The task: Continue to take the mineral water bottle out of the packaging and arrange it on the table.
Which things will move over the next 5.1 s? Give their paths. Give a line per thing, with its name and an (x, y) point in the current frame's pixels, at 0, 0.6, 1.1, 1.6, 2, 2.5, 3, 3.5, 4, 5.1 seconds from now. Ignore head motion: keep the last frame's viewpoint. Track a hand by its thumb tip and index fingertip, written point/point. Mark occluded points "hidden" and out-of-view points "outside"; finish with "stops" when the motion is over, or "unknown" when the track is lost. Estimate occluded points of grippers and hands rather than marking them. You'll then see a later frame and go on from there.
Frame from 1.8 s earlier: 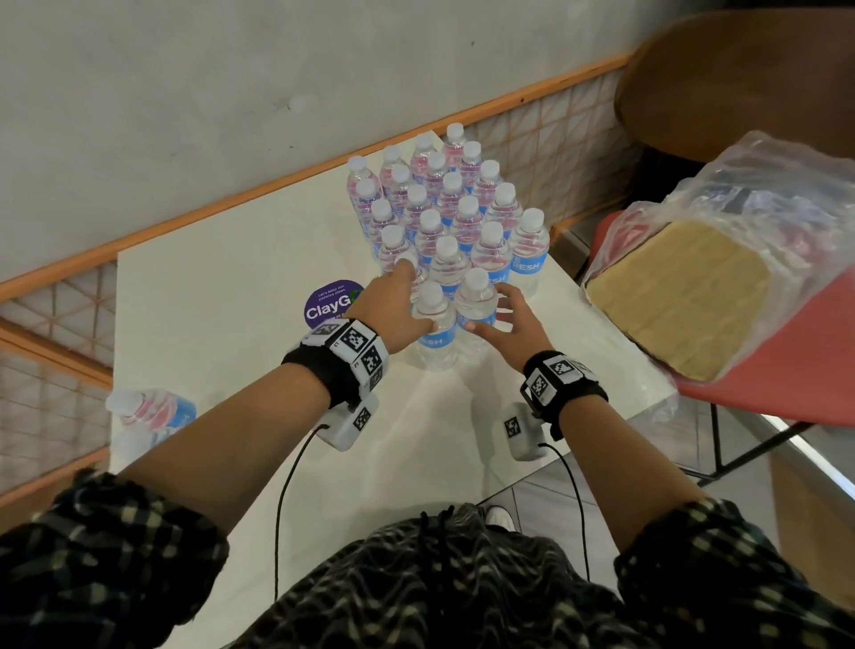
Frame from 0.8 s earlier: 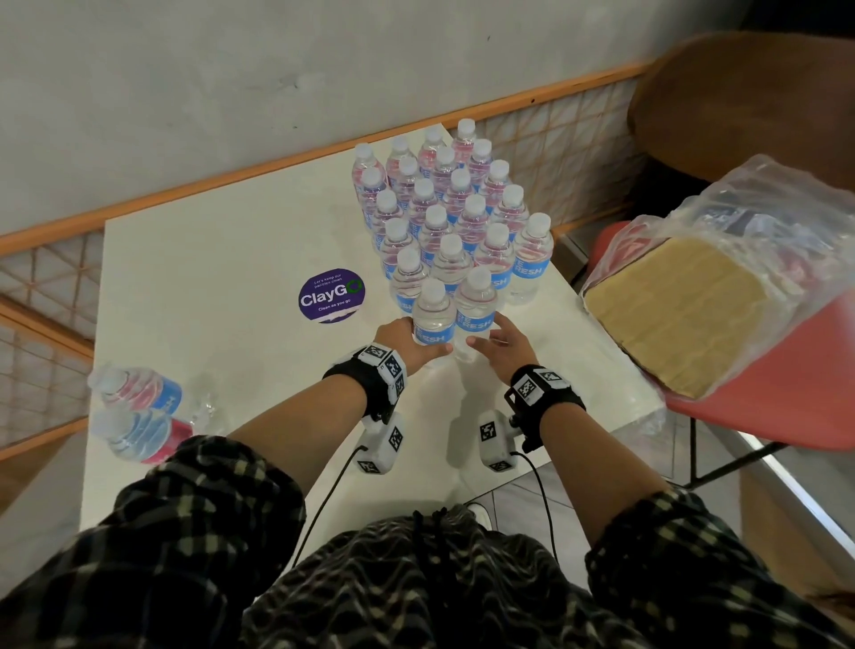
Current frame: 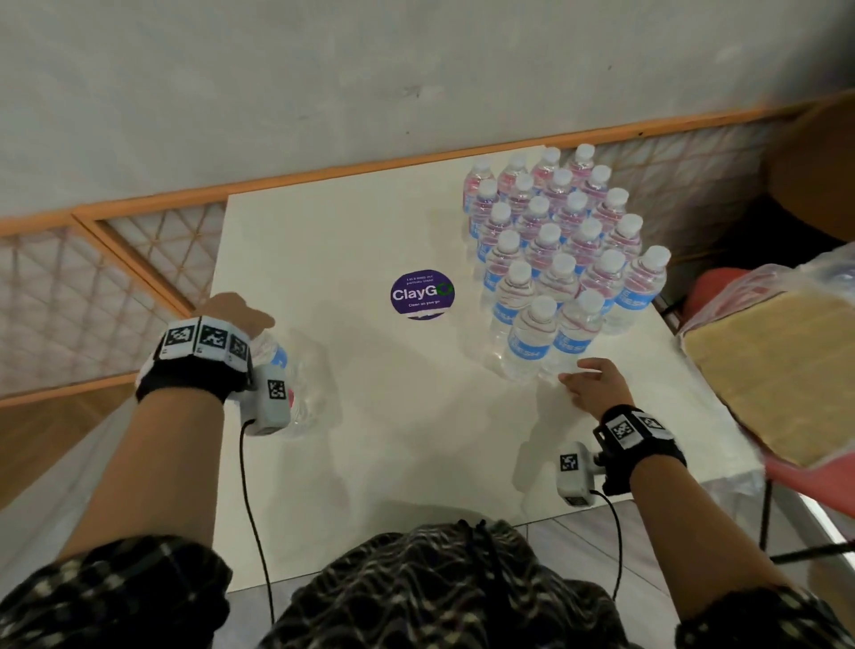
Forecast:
small clear water bottle: (574, 332) (574, 332) (574, 332) (574, 332) (574, 332) (574, 332) (574, 332) (574, 332) (574, 332) (590, 323)
small clear water bottle: (274, 359) (268, 359) (346, 343) (434, 357) (457, 370) (506, 380) (576, 387) stops
small clear water bottle: (291, 399) (267, 401) (338, 381) (394, 365) (409, 378) (466, 387) (523, 404) stops
left hand: (262, 321)/(238, 306) (256, 323)/(243, 329) (349, 321)/(344, 316) (479, 396)/(476, 379) (389, 394)/(425, 363) (464, 418)/(471, 363) (540, 431)/(531, 386) (581, 348)/(576, 316) (567, 318)/(558, 290) (551, 319)/(554, 303)
right hand: (559, 376)/(576, 367) (561, 370)/(574, 360) (543, 387)/(557, 375) (473, 376)/(472, 375) (463, 414)/(477, 375) (524, 399)/(536, 387) (590, 380)/(606, 378) (574, 357)/(591, 356) (600, 334)/(619, 310) (577, 335)/(589, 302)

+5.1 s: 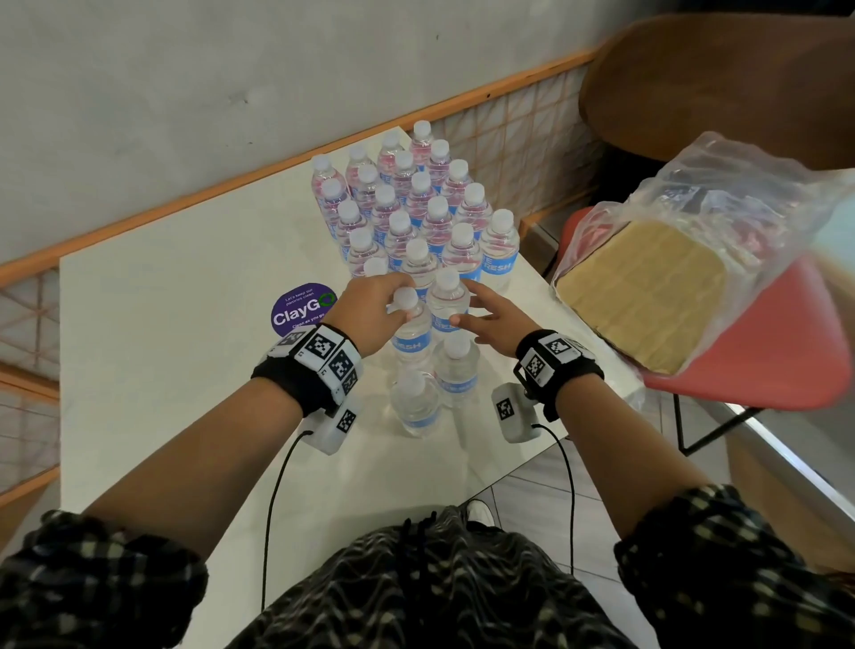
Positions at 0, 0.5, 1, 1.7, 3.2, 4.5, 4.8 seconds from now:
small clear water bottle: (456, 369) (456, 369) (493, 351) (552, 315) (525, 287) (515, 282) (517, 284)
small clear water bottle: (415, 403) (415, 403) (418, 402) (496, 348) (491, 305) stops
left hand: (412, 310)/(413, 293) (421, 306)/(429, 297) (445, 402)/(433, 370) (498, 363)/(513, 322) (504, 294)/(498, 253) (502, 290)/(495, 247) (394, 239)/(389, 198)
right hand: (447, 317)/(456, 280) (483, 376)/(468, 347) (475, 378)/(493, 330) (530, 342)/(557, 310) (522, 319)/(533, 289) (516, 319)/(531, 289) (514, 320)/(528, 287)

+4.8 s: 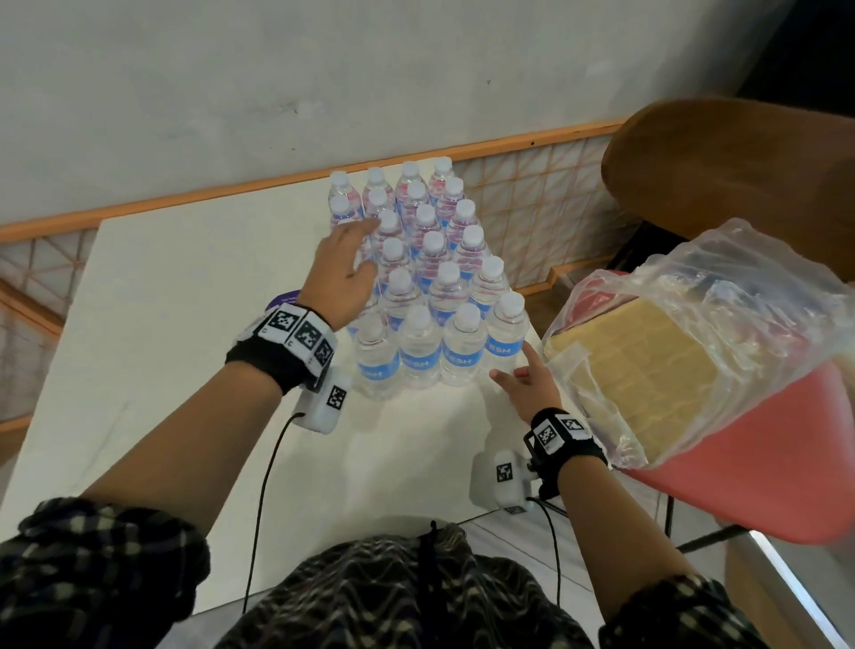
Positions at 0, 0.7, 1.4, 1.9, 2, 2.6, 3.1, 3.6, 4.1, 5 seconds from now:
left hand: (372, 265)/(377, 225) (401, 363)/(343, 286) (389, 371)/(341, 292) (356, 357)/(324, 290) (367, 352)/(330, 278) (382, 334)/(345, 275) (390, 397)/(371, 369) (358, 374)/(342, 329) (413, 331)/(425, 299) (460, 345)/(475, 306)
right hand: (491, 368)/(515, 338) (474, 366)/(511, 339) (475, 366)/(510, 339) (479, 370)/(510, 341) (479, 367)/(508, 341) (480, 365)/(503, 349) (480, 365)/(507, 347) (479, 374)/(515, 343) (453, 372)/(459, 393) (481, 365)/(508, 344)

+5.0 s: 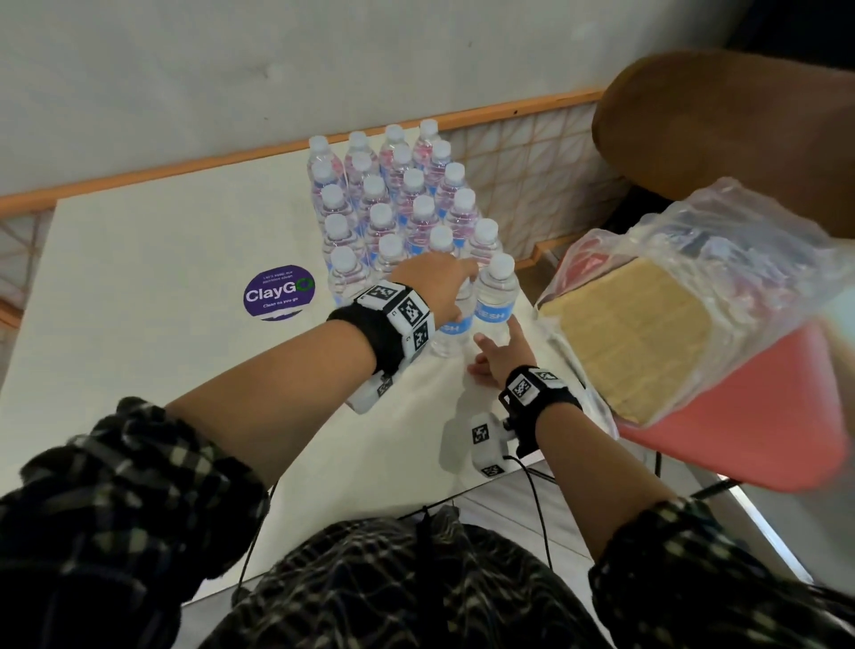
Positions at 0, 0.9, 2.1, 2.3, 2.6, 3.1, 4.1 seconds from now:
left hand: (457, 312)/(470, 271) (467, 284)/(463, 246) (357, 267)/(353, 250) (359, 264)/(349, 252) (363, 271)/(348, 251) (395, 251)/(406, 232) (439, 227)/(454, 221)
right hand: (477, 334)/(502, 313) (499, 296)/(515, 243) (385, 251)/(380, 233) (383, 254)/(380, 235) (433, 242)/(427, 216) (434, 240)/(436, 220) (485, 234)/(476, 215)

